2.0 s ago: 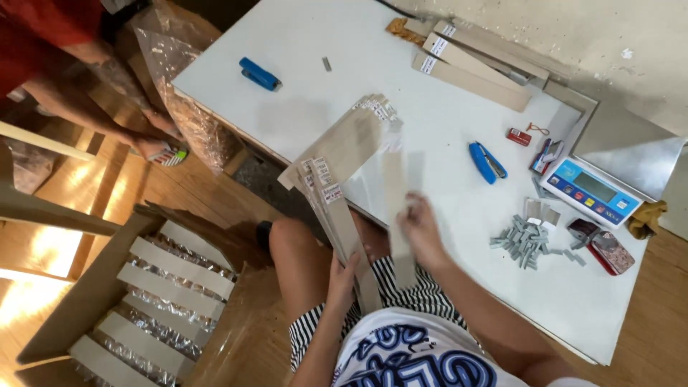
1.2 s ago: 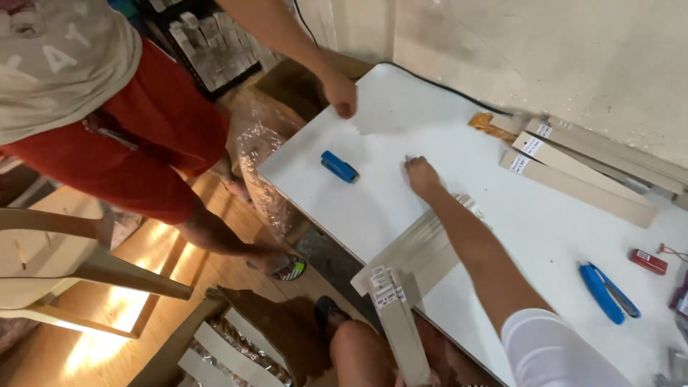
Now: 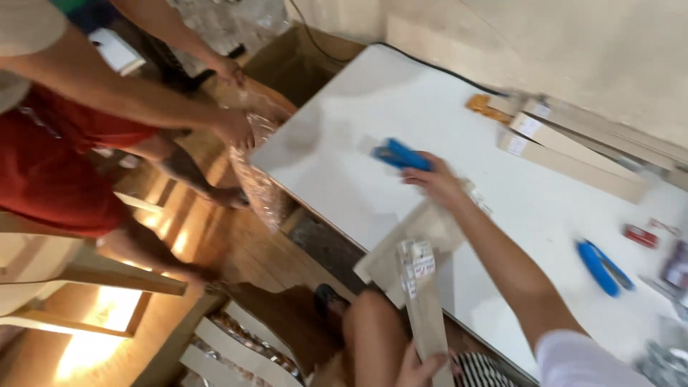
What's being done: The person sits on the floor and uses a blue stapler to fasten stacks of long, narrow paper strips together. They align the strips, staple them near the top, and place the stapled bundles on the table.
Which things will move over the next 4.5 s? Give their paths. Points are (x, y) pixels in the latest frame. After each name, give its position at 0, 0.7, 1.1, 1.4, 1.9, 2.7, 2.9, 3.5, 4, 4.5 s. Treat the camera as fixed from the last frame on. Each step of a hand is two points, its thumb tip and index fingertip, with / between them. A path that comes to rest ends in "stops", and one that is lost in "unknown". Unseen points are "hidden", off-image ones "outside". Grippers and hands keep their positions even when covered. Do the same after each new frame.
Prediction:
blue stapler: (402, 156) (611, 299) (617, 253) (598, 258) (593, 261) (575, 263) (586, 258) (578, 257) (595, 254) (595, 256)
bundle of labelled paper strips: (426, 310) (486, 324) (500, 321) (500, 321) (502, 323) (497, 325) stops
left hand: (446, 351)/(451, 349) (498, 370)/(478, 339) (515, 374)/(485, 339) (515, 371)/(489, 340) (508, 362)/(493, 343) (500, 359)/(483, 341) (509, 365)/(485, 341) (499, 361)/(483, 341) (512, 370)/(483, 343) (504, 362)/(478, 339)
right hand: (407, 172)/(409, 156) (608, 269)/(584, 257) (603, 228)/(596, 228) (577, 226)/(557, 236) (570, 230)/(553, 245) (548, 230)/(537, 242) (561, 223)/(542, 228) (551, 226)/(542, 239) (571, 219)/(546, 231) (564, 223)/(549, 232)

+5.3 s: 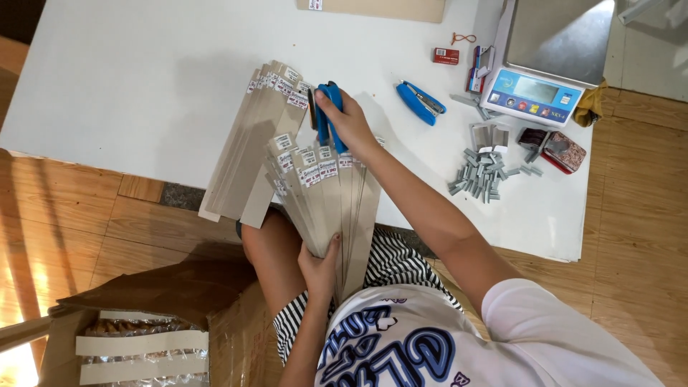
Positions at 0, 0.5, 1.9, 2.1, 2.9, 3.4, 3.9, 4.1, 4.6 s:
blue stapler: (328, 116) (327, 123) (321, 120) (318, 125) (314, 133) stops
left hand: (338, 234)/(321, 226) (331, 234)/(319, 225) (328, 238)/(320, 230) (334, 237)/(316, 228) (333, 237)/(314, 228) (334, 237)/(314, 228) (337, 236)/(313, 225) (329, 239)/(317, 230) (322, 239)/(317, 231)
right hand: (313, 91)/(318, 105) (313, 96)/(318, 118) (306, 94)/(315, 112) (302, 100)/(307, 117) (295, 105)/(304, 125) (296, 111)/(305, 128) (295, 108)/(306, 130) (295, 107)/(304, 125) (296, 109)/(309, 124)

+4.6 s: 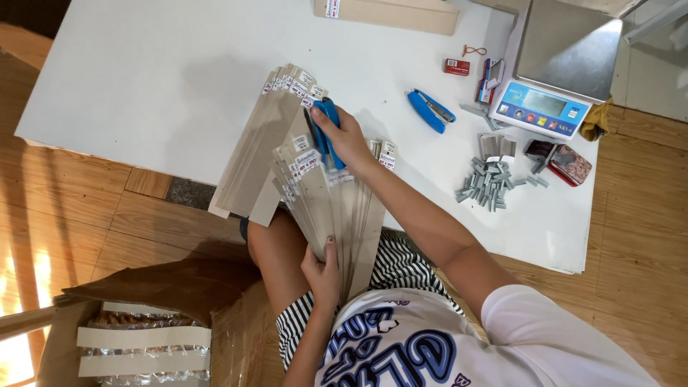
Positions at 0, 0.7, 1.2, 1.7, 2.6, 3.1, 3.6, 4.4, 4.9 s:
blue stapler: (326, 131) (330, 102) (323, 108) (314, 112) (314, 106) (308, 110) (312, 111) (309, 113) (306, 131)
right hand: (313, 110)/(323, 125) (329, 68)/(320, 86) (309, 79)/(315, 103) (300, 82)/(304, 106) (298, 80)/(307, 95) (297, 75)/(298, 99) (296, 83)/(304, 107) (290, 89)/(302, 108) (290, 102)/(297, 123)

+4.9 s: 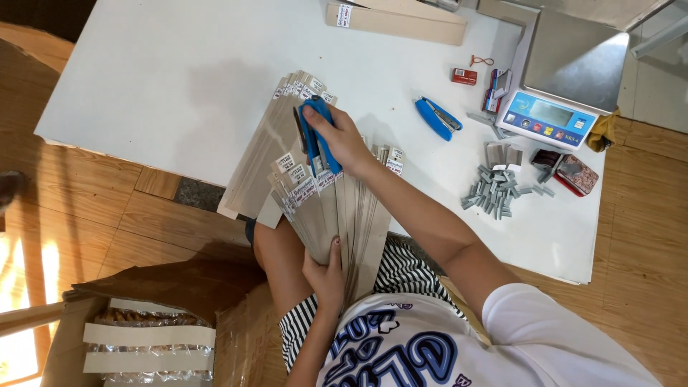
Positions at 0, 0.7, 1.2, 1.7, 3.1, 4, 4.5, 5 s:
blue stapler: (317, 133) (311, 131) (310, 132) (312, 125) (310, 122) (304, 131) (297, 139) (294, 129)
right hand: (303, 105)/(308, 126) (292, 106)/(299, 126) (294, 108)/(302, 130) (302, 99)/(309, 116) (294, 106)/(295, 107) (293, 104)/(301, 122) (279, 113)/(292, 135) (277, 95)/(284, 120)

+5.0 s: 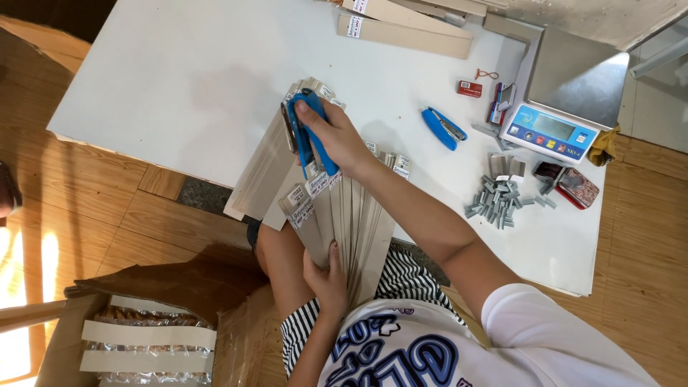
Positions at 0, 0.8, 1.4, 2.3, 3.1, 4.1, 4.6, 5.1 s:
blue stapler: (308, 131) (304, 149) (303, 149) (295, 152) (301, 140) (410, 169) stops
bundle of labelled paper strips: (344, 225) (342, 225) (347, 226) (348, 226) (353, 222) (201, 117) stops
bundle of labelled paper strips: (276, 151) (276, 151) (276, 151) (276, 151) (276, 151) (276, 151) (292, 147) (309, 151)
left hand: (334, 245)/(316, 232) (331, 244)/(314, 234) (321, 252)/(325, 241) (322, 247)/(332, 249) (359, 244)/(321, 221) (202, 154)/(163, 130) (302, 174)/(271, 133) (311, 184)/(294, 159)
right hand: (295, 98)/(299, 122) (292, 131)/(293, 145) (285, 124)/(297, 142) (277, 133)/(285, 149) (284, 124)/(285, 127) (416, 144)/(404, 154) (415, 145)/(402, 155) (413, 149)/(402, 159)

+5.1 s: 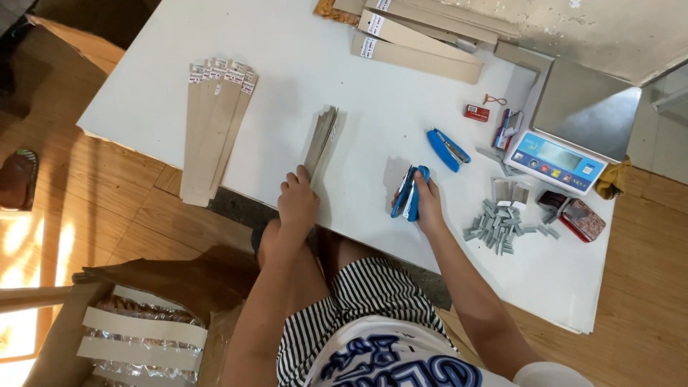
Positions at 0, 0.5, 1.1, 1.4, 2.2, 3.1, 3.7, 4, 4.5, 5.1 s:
blue stapler: (410, 192) (410, 190) (408, 156) (388, 160) (387, 149) (380, 149) (377, 150) stops
bundle of labelled paper strips: (313, 163) (355, 231) stops
left hand: (313, 196)/(299, 171) (363, 252)/(341, 225) (361, 258)/(336, 231) (361, 258)/(332, 234) (359, 259)/(332, 236) (358, 258)/(332, 237) (350, 257)/(333, 236) (356, 259)/(334, 236) (351, 256)/(333, 237) (360, 258)/(334, 239)
right hand: (413, 170)/(403, 178) (411, 166)/(407, 173) (402, 139)/(410, 139) (376, 134)/(382, 139) (378, 116)/(385, 132) (368, 116)/(375, 135) (367, 119)/(372, 137) (362, 115)/(367, 135) (369, 120)/(376, 133) (369, 116)/(366, 138)

